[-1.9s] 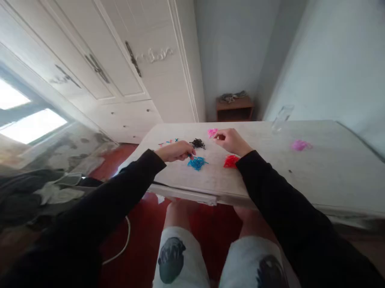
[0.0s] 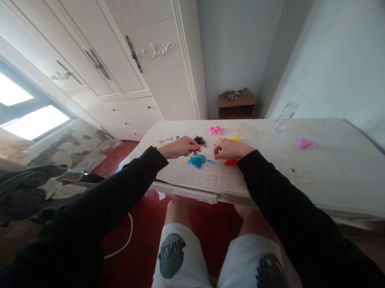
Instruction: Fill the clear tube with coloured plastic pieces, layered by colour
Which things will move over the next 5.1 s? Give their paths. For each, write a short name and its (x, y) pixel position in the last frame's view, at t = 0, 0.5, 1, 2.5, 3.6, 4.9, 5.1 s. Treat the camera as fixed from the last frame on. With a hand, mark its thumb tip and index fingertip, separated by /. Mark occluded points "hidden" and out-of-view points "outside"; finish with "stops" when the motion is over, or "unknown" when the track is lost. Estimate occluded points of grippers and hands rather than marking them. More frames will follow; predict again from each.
first handful of mixed coloured plastic pieces: (192, 152) (192, 149) (198, 149) (199, 145) (202, 151) stops
left hand: (202, 147)/(200, 153) (199, 143)/(202, 152) (206, 148)/(206, 148) (208, 135)/(207, 144) (211, 140)/(217, 151) (208, 141)/(214, 147) (209, 141)/(215, 147)
right hand: (216, 158)/(218, 160) (212, 151)/(209, 153) (207, 148)/(207, 149) (207, 144)/(207, 143) (237, 154)/(232, 155) stops

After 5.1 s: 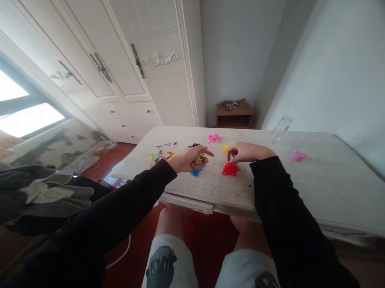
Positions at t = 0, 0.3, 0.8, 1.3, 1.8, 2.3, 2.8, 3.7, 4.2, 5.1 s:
first handful of mixed coloured plastic pieces: (199, 159) (202, 161) (204, 162) (204, 158) (206, 156) (205, 150) (197, 153) (189, 164) (190, 165) hidden
small yellow plastic piece: hidden hidden hidden (212, 153) (213, 152) (231, 144) hidden hidden hidden hidden
left hand: (207, 150)/(213, 156) (211, 147)/(213, 155) (213, 145)/(216, 157) (209, 151)/(210, 154) (210, 152)/(214, 157) (210, 147)/(212, 148) (200, 149)/(205, 151) (195, 166)/(198, 161) (192, 167)/(199, 164) (195, 159)/(199, 165)
right hand: (234, 162)/(230, 163) (210, 159)/(211, 159) (213, 162)/(211, 162) (214, 157)/(214, 157) (213, 154)/(217, 154) (234, 147)/(232, 147) (233, 144)/(231, 142) (229, 146)/(228, 146) stops

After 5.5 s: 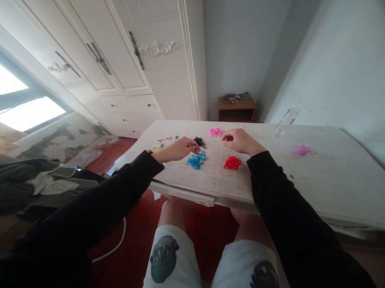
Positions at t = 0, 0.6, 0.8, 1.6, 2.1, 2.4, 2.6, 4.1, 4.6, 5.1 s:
left hand: (196, 148)/(200, 153) (189, 146)/(193, 151) (191, 144)/(192, 149) (201, 143)/(202, 149) (195, 146)/(199, 152) (197, 149)/(200, 156) (197, 144)/(201, 149) (201, 134)/(207, 134) (209, 141)/(214, 134) (207, 141)/(213, 136)
right hand: (224, 143)/(222, 143) (206, 160)/(196, 156) (204, 159)/(197, 154) (198, 148)/(202, 148) (210, 137)/(210, 141) (210, 138)/(210, 142) (209, 139)/(210, 142) (205, 148)/(206, 146) (206, 145)/(207, 149) (210, 143)/(210, 147)

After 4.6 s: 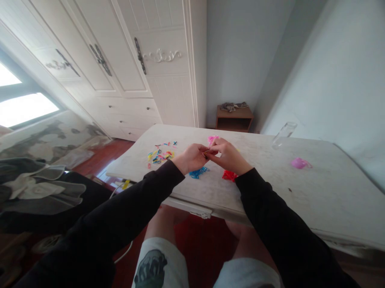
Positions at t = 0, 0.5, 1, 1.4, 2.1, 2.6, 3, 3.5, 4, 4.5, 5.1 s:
small pink plastic piece: hidden hidden hidden hidden (221, 165) (221, 165) (221, 165) (221, 165) (221, 165) (214, 139) hidden
left hand: (209, 150)/(214, 144) (207, 150)/(213, 145) (207, 151)/(210, 148) (203, 147)/(203, 144) (231, 149)/(231, 146) (221, 144)/(221, 138) (198, 146)/(199, 144) (197, 143)/(199, 144) (219, 167)/(223, 164) (213, 142)/(213, 143) (203, 139)/(209, 141)
right hand: (206, 154)/(207, 158) (210, 152)/(210, 156) (211, 151)/(211, 152) (214, 146)/(212, 143) (239, 132)/(238, 133) (237, 133)/(237, 135) (235, 135)/(234, 137) (234, 136)/(233, 138) stops

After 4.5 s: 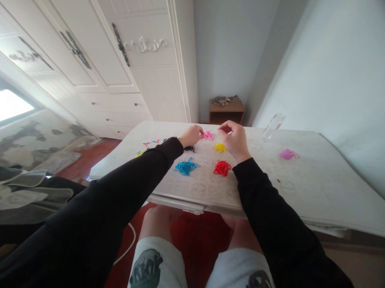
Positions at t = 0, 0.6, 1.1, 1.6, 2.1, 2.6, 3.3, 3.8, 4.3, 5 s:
second handful of mixed coloured plastic pieces: (142, 155) (142, 155) (142, 155) (142, 155) (142, 155) (142, 155) (136, 151) (132, 149) (131, 150) (189, 139)
left hand: (204, 137)/(204, 138) (192, 135)/(199, 136) (203, 139)/(206, 133) unknown
right hand: (221, 131)/(220, 133) (220, 132)/(220, 134) (229, 126)/(228, 128) (232, 125)/(230, 127) (228, 127)/(227, 128) (226, 128)/(225, 130) (224, 130)/(222, 131) (222, 131)/(221, 132) (219, 132)/(219, 134) (207, 134)/(211, 137)

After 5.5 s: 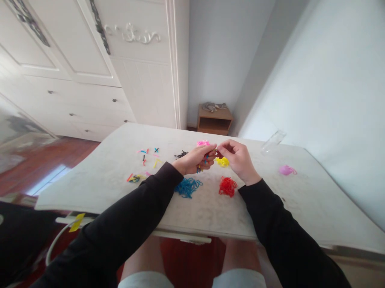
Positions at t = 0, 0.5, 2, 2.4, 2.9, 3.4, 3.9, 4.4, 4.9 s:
second handful of mixed coloured plastic pieces: (203, 162) (204, 164) (201, 161) (201, 158) (201, 158) (199, 156) (195, 157) (193, 154) (225, 142)
small blue plastic piece: hidden hidden hidden hidden (200, 161) (199, 160) (197, 166) (192, 185) hidden
left hand: (218, 144)/(209, 156) (216, 144)/(206, 154) (211, 142)/(202, 150) (206, 139)/(199, 146) (203, 136)/(197, 146) (200, 136)/(194, 146) (197, 134)/(191, 143) (194, 132)/(188, 141) (217, 128)/(214, 135)
right hand: (216, 146)/(219, 151) (223, 145)/(227, 149) (202, 177)/(204, 179) (202, 171)/(203, 168) (204, 162)/(198, 163) (201, 166)/(196, 168) (203, 171)/(198, 175) (196, 185)/(192, 189) (221, 148)/(225, 150)

